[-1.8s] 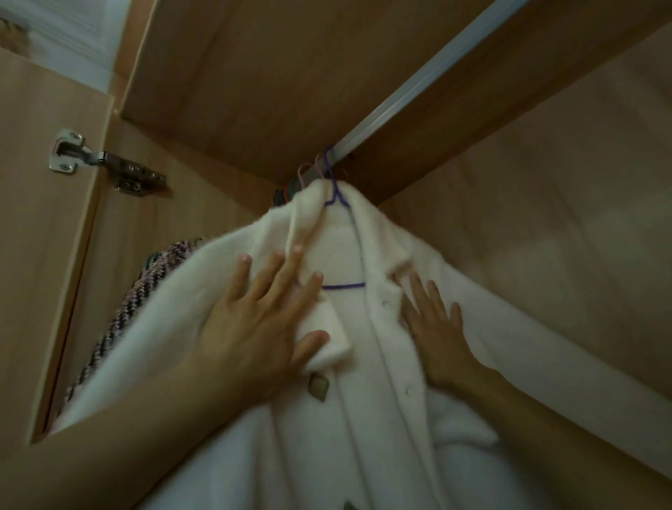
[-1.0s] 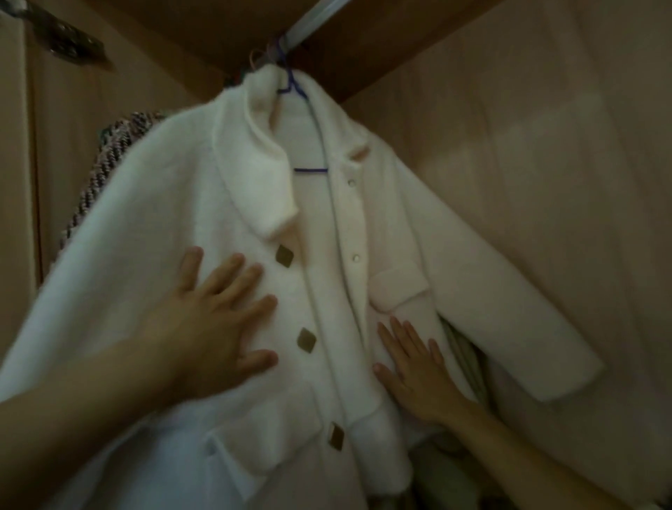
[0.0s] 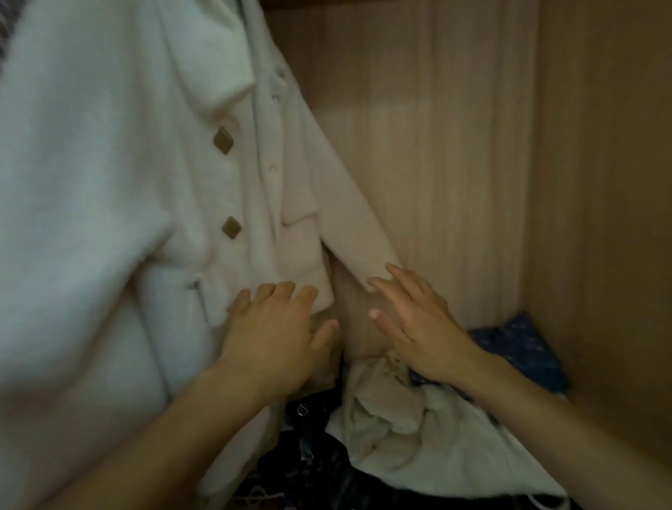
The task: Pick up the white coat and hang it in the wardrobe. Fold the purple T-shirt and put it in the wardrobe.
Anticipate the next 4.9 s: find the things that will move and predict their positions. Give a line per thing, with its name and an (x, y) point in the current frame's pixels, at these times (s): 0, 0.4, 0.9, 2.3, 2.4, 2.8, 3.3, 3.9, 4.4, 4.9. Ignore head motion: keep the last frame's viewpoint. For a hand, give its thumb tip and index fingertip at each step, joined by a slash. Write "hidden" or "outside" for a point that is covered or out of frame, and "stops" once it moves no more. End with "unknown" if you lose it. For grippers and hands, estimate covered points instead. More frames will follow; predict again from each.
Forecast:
left hand: (336, 319)/(315, 298) (433, 407)/(412, 349) unknown
right hand: (376, 307)/(371, 277) (540, 430)/(533, 341) unknown

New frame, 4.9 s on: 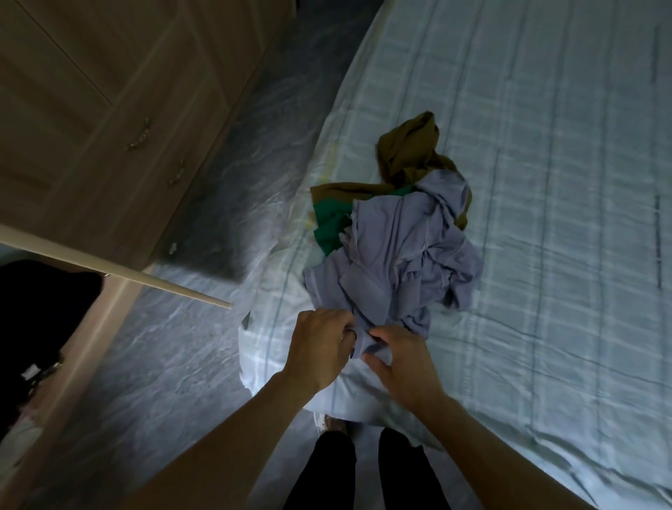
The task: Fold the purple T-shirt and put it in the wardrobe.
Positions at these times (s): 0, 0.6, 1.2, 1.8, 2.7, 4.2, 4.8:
purple T-shirt: (393, 263) (447, 229) (610, 202) outside outside outside outside
left hand: (350, 331)/(344, 338) (472, 195)/(469, 205) unknown
right hand: (366, 354)/(370, 339) (532, 244)/(492, 244) unknown

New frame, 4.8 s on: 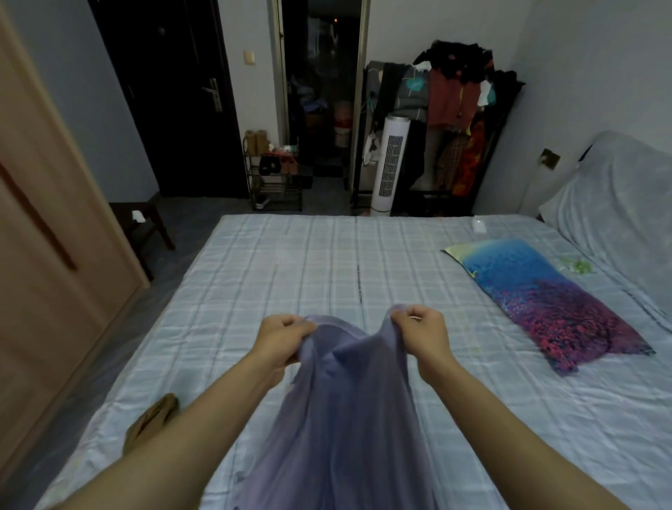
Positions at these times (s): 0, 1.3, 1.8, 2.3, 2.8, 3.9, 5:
purple T-shirt: (344, 426) (368, 422) (387, 441) (388, 443) (351, 380) (324, 331) (342, 292)
left hand: (316, 327)/(314, 331) (299, 368)/(306, 347) (353, 505)/(374, 448) (372, 504)/(371, 474) (272, 338)/(262, 341) (163, 251)/(151, 251) (270, 144)/(275, 146)
right hand: (393, 310)/(397, 329) (399, 349)/(390, 371) (425, 370)/(421, 390) (429, 365)/(421, 382) (451, 307)/(443, 319) (504, 237)/(488, 233) (439, 158)/(433, 155)

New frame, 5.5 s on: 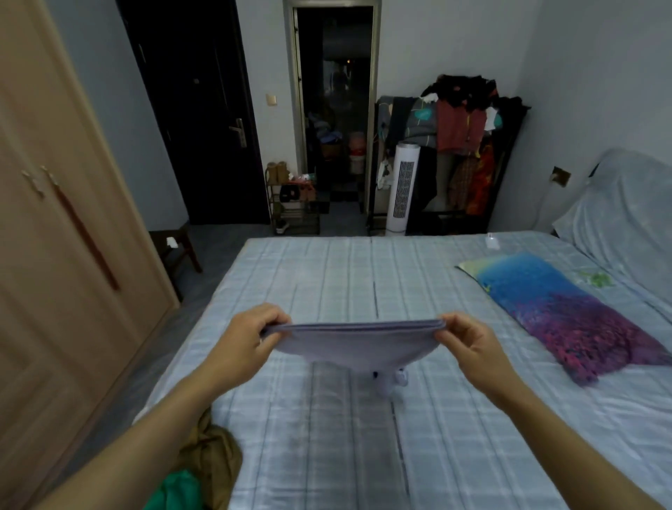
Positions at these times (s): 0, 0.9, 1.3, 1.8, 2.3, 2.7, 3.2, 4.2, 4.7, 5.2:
purple T-shirt: (357, 347) (339, 498) outside outside outside outside outside outside outside outside
left hand: (277, 336)/(288, 334) outside outside outside (318, 490)/(322, 477) (335, 468)/(335, 454) (361, 463)/(352, 430) (364, 454)/(363, 439) (375, 469)/(369, 451) (375, 477)/(370, 459)
right hand: (436, 334)/(429, 331) outside outside outside outside (395, 456)/(392, 451) (373, 440)/(383, 435) (424, 445)/(429, 453) (407, 469)/(423, 455) (410, 482)/(443, 478)

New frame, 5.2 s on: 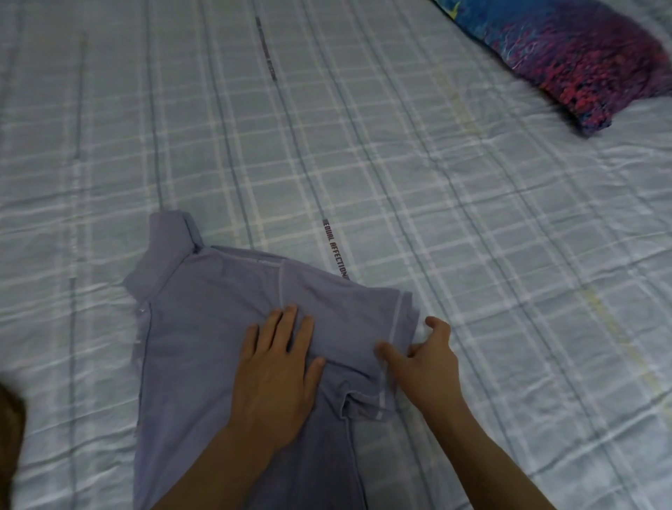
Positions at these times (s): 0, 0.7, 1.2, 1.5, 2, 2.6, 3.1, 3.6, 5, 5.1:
purple T-shirt: (257, 400) (252, 403) (276, 421) (262, 417) (265, 412) (266, 343) (280, 377) (298, 461) (306, 457) (304, 465)
left hand: (317, 355)/(302, 324) (199, 310)/(216, 302) (255, 365)/(245, 323) (187, 306)/(183, 282) (187, 273)/(177, 261) (106, 186)/(98, 179) (95, 264)/(94, 253) outside outside outside
right hand: (380, 343)/(427, 318) (252, 395)/(239, 381) (268, 426)/(273, 360) (265, 360)/(279, 318) (255, 328)/(266, 333) (229, 223)/(240, 226) (289, 302)/(296, 297) (331, 391)/(321, 361) (311, 485)/(359, 412) (310, 442)/(358, 383)

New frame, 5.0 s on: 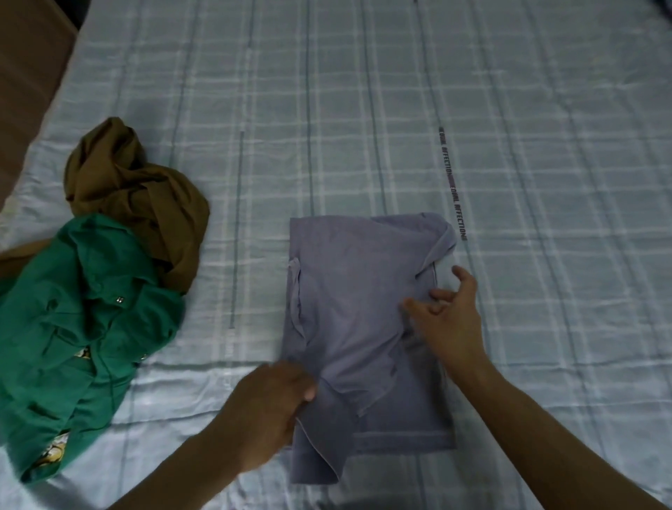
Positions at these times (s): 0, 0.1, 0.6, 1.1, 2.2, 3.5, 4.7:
purple T-shirt: (368, 336) (366, 337) (367, 330) (364, 325) (363, 320) (369, 249) (366, 246)
left hand: (292, 428)/(309, 406) (299, 333)/(305, 336) (303, 242)/(306, 228) (350, 282)/(345, 248) (281, 413)/(310, 390) (352, 268)/(350, 229) (301, 287)/(312, 275)
right hand: (404, 298)/(450, 264) (409, 271)/(452, 246) (419, 251)/(436, 223) (364, 268)/(374, 229) (432, 409)/(402, 381) (383, 287)/(391, 240) (377, 309)/(379, 270)

